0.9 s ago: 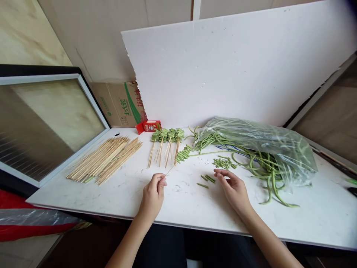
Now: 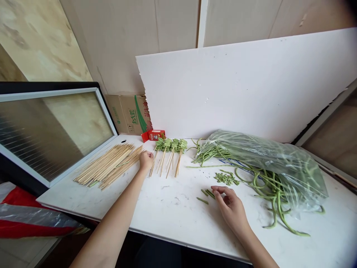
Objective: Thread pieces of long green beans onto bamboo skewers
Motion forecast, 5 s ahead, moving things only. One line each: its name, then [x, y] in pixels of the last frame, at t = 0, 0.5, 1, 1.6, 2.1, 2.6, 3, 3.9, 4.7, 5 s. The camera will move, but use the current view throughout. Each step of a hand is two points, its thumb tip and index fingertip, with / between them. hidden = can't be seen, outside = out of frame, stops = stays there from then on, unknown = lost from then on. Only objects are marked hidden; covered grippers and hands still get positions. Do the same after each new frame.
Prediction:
left hand: [152, 154]/[153, 155] [157, 153]/[157, 155] [157, 156]/[157, 158] [129, 166]/[130, 166] [116, 178]/[117, 179] [120, 177]/[118, 181] [120, 178]/[119, 180] [120, 178]/[120, 177] [156, 203]/[158, 204] [155, 206]/[158, 207]
right hand: [215, 191]/[212, 189] [214, 191]/[211, 189] [213, 192]/[210, 191] [213, 191]/[211, 190] [222, 189]/[221, 185] [220, 192]/[217, 187] [216, 193]/[212, 191] [214, 189]/[213, 188] [228, 199]/[223, 191] [227, 203]/[223, 201]

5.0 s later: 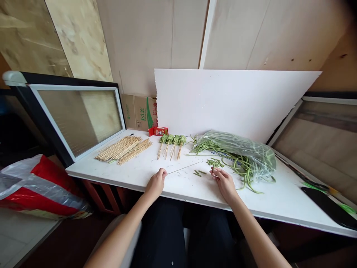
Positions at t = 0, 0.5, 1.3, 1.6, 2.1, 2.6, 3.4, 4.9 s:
thin bamboo skewer: [182, 168] [186, 169] [184, 173] [184, 173] [184, 173] [184, 174] [184, 174] [188, 173]
short green bean piece: [213, 171] [208, 172] [205, 173] [204, 172] [205, 173] [205, 172] [203, 173] [209, 173]
right hand: [215, 169]/[213, 171] [210, 171]/[207, 171] [205, 175]/[205, 173] [205, 175]/[204, 172] [205, 175]/[205, 173] [205, 176]/[205, 174] [204, 177]/[204, 176] [209, 174]/[207, 175]

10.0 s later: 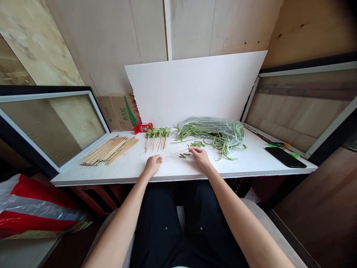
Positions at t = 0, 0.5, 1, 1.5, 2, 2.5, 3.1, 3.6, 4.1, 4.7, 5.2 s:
short green bean piece: [189, 148] [186, 149] [182, 152] [181, 152] [180, 152] [175, 145] [174, 147] [177, 150] stops
short green bean piece: hidden hidden hidden hidden hidden [186, 156] [184, 155] [193, 149] stops
right hand: [189, 148]/[188, 149] [187, 150]/[186, 152] [182, 154]/[182, 155] [182, 154]/[182, 155] [182, 155]/[182, 154] [184, 157]/[183, 157] [183, 155]/[182, 156] [193, 146]/[191, 148] stops

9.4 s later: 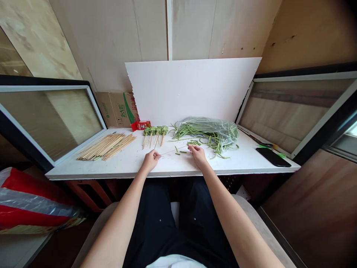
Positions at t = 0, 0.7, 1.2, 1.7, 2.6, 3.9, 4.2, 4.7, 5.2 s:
short green bean piece: [189, 146] [188, 147] [188, 146] [187, 146] [181, 151] [189, 146] stops
right hand: [189, 145]/[188, 147] [188, 145]/[186, 147] [188, 144]/[187, 148] [189, 145]/[187, 146] [181, 152]/[181, 151] [189, 146]/[187, 145] stops

